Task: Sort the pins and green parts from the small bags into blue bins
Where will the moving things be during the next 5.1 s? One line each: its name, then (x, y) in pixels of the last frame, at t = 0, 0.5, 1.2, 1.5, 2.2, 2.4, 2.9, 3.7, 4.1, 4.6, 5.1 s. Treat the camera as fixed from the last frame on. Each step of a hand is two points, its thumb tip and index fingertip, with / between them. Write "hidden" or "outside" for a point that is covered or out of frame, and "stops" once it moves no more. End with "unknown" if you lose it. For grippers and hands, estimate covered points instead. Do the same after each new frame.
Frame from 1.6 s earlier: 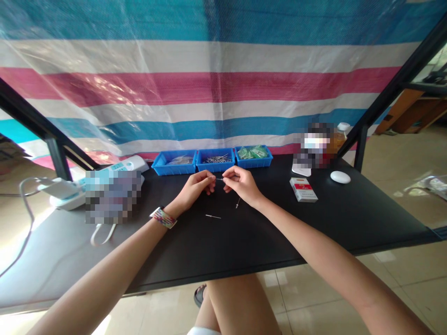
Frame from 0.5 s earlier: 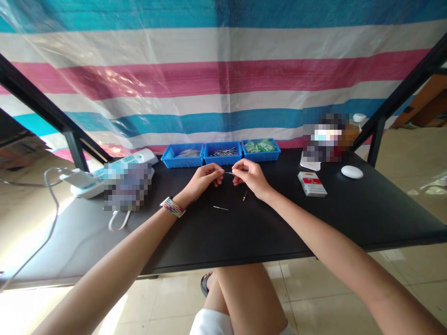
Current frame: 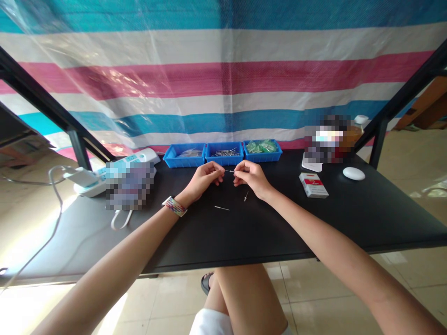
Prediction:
thin metal pin: (247, 195) (247, 195) (236, 187) (232, 182) (231, 174) (231, 175) (230, 174) hidden hidden hidden hidden
thin metal pin: (222, 208) (222, 208) (222, 208) (222, 208) (222, 208) (222, 208) (222, 208) (222, 208) (224, 199) (226, 186) (228, 174)
right hand: (232, 174)/(237, 173) (240, 160)/(239, 160) (245, 195)/(244, 196) (240, 187)/(238, 183) (235, 175)/(239, 174) (234, 173)/(237, 173) (233, 176)/(237, 173) (236, 166)/(237, 159) (217, 208)/(219, 204) (227, 194)/(224, 196) (228, 174)/(232, 175)

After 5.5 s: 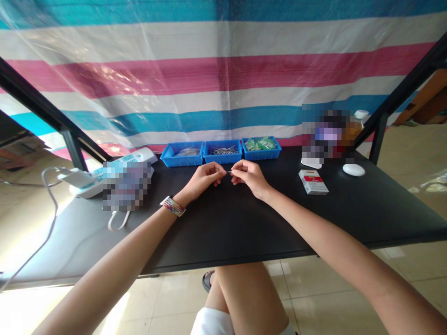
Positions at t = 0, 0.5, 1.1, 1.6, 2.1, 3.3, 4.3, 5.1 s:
blue plastic bin: (182, 154) (182, 154) (182, 154) (181, 154) (196, 183) (250, 170) (224, 152) (181, 155)
bunch of small clear bags: (187, 152) (187, 152) hidden hidden hidden (246, 184) (241, 196) (241, 196)
left hand: (228, 172)/(223, 175) (224, 168)/(219, 174) (197, 158)/(196, 156) (194, 165)/(199, 161) (213, 192)/(219, 184) (230, 163)/(241, 175) (208, 157)/(212, 157) (166, 153)/(170, 156)
right hand: (230, 172)/(234, 171) (230, 172)/(234, 171) (235, 162)/(231, 154) (232, 172)/(227, 171) (237, 192)/(236, 195) (242, 167)/(235, 161) (228, 164)/(242, 135) (257, 152)/(255, 142)

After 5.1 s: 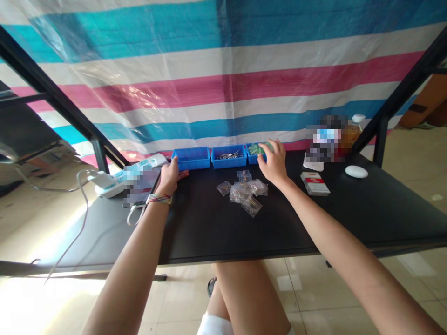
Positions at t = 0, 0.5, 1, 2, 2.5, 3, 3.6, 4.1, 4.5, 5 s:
blue plastic bin: (229, 156) (229, 158) (228, 167) (228, 168) (229, 163) (255, 144) (281, 174) (261, 176) (251, 172) (255, 172)
bunch of small clear bags: (244, 193) (244, 193) (244, 193) (244, 193) (244, 193) (250, 194) (246, 189) (236, 185) (234, 186) (235, 193)
pile of metal pins: (230, 155) (229, 157) (228, 168) (229, 169) (230, 165) (255, 146) (280, 178) (264, 179) (252, 186) (256, 195)
left hand: (177, 158)/(181, 161) (191, 158)/(176, 153) (189, 161)/(175, 152) (211, 169)/(207, 161) (208, 163)/(205, 156) (241, 192)/(243, 176) (251, 195)/(249, 189) (234, 173)/(226, 180) (239, 178)/(230, 183) (258, 215)/(258, 187)
right hand: (260, 155)/(258, 147) (245, 167)/(238, 161) (240, 171)/(241, 174) (243, 164)/(248, 162) (246, 159)/(242, 155) (274, 147)/(273, 144) (295, 185)/(301, 177) (271, 192)/(276, 172) (265, 194)/(260, 174) (271, 196)/(263, 177)

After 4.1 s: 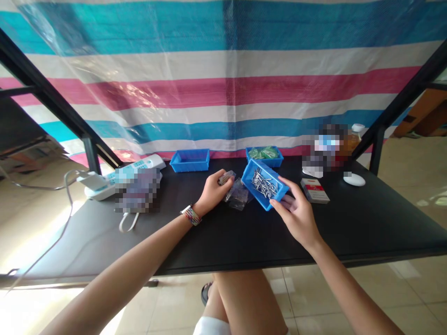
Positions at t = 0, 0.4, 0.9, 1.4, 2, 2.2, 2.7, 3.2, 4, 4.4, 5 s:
blue plastic bin: (265, 184) (258, 180) (262, 180) (271, 156) (228, 152) (230, 159) (224, 158) stops
blue plastic bin: (265, 156) (265, 156) (265, 156) (265, 156) (265, 156) (265, 156) (265, 156) (265, 158) (268, 159) (266, 163) (270, 167)
bunch of small clear bags: (236, 191) (235, 192) (235, 199) (237, 209) stops
pile of metal pins: (265, 185) (252, 191) (257, 203) stops
bunch of small green bags: (264, 153) (264, 153) (264, 153) (264, 153) (264, 153) (264, 153) (264, 153) (261, 156) (266, 157) (266, 159) (270, 167)
left hand: (234, 178)/(226, 185) (239, 183)/(230, 188) (259, 223)/(259, 193) (260, 223)/(264, 195) (240, 188)/(238, 175) (239, 187)/(238, 176) (238, 186)/(237, 180) (239, 189)/(239, 186) (248, 200)/(248, 180) (248, 202)/(250, 182) (246, 197)/(239, 190)
right hand: (273, 200)/(278, 179) (266, 201)/(262, 181) (272, 203)/(265, 184) (281, 174)/(286, 149) (238, 148)/(238, 145) (242, 151)/(240, 144) (236, 166)/(223, 163) (251, 154)/(243, 154) (276, 153)/(275, 152) (280, 162)/(280, 163) (284, 167)/(287, 164)

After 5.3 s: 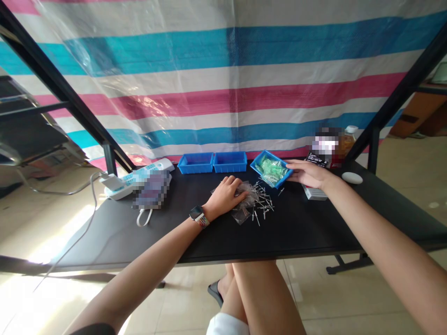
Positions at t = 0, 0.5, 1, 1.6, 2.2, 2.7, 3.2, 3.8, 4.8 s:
blue plastic bin: (272, 169) (268, 171) (277, 156) (269, 154) (263, 157) (262, 161) (261, 160) (262, 160) (266, 160)
bunch of small green bags: (272, 170) (265, 183) (267, 189) stops
left hand: (248, 193)/(244, 187) (251, 199)/(251, 177) (252, 199)/(252, 177) (251, 200)/(253, 180) (252, 200)/(252, 181) (252, 201)/(252, 181) (252, 201)/(252, 181) (250, 195)/(250, 178) (220, 169)/(218, 162)
right hand: (286, 167)/(281, 163) (277, 176)/(273, 167) (286, 165)/(282, 155) (273, 142)/(274, 146) (268, 152)/(266, 155) (265, 158)/(272, 169) (263, 155)/(268, 165) (263, 156)/(268, 167) (266, 156)/(272, 167)

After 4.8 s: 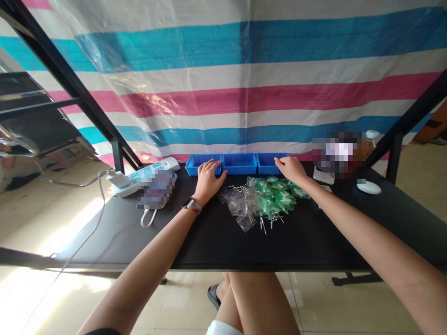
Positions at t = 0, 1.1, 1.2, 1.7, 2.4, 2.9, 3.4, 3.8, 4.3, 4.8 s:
bunch of small clear bags: (241, 205) (241, 205) (241, 205) (244, 209) (232, 216) (234, 203) (234, 195) (234, 193) (232, 195) (231, 200)
pile of metal pins: (269, 220) (269, 220) (269, 220) (269, 220) (260, 222) (257, 214) (255, 206) stops
bunch of small green bags: (276, 195) (276, 195) (276, 195) (266, 197) (247, 201) (244, 198) (245, 181) (244, 177) (247, 181) (251, 187)
left hand: (226, 171)/(224, 164) (226, 171)/(225, 161) (229, 174)/(229, 161) (251, 230)/(254, 195) (235, 237)/(235, 193) (239, 214)/(242, 187) (240, 184)/(238, 179) (240, 171)/(237, 170) (237, 172)/(233, 172) (228, 174)/(227, 177)
right hand: (274, 159)/(281, 171) (281, 157)/(283, 163) (287, 159)/(286, 161) (270, 193)/(271, 181) (253, 218)/(246, 182) (245, 218)/(238, 189) (246, 184)/(242, 180) (243, 170)/(242, 167) (240, 169)/(244, 169) (250, 178)/(256, 178)

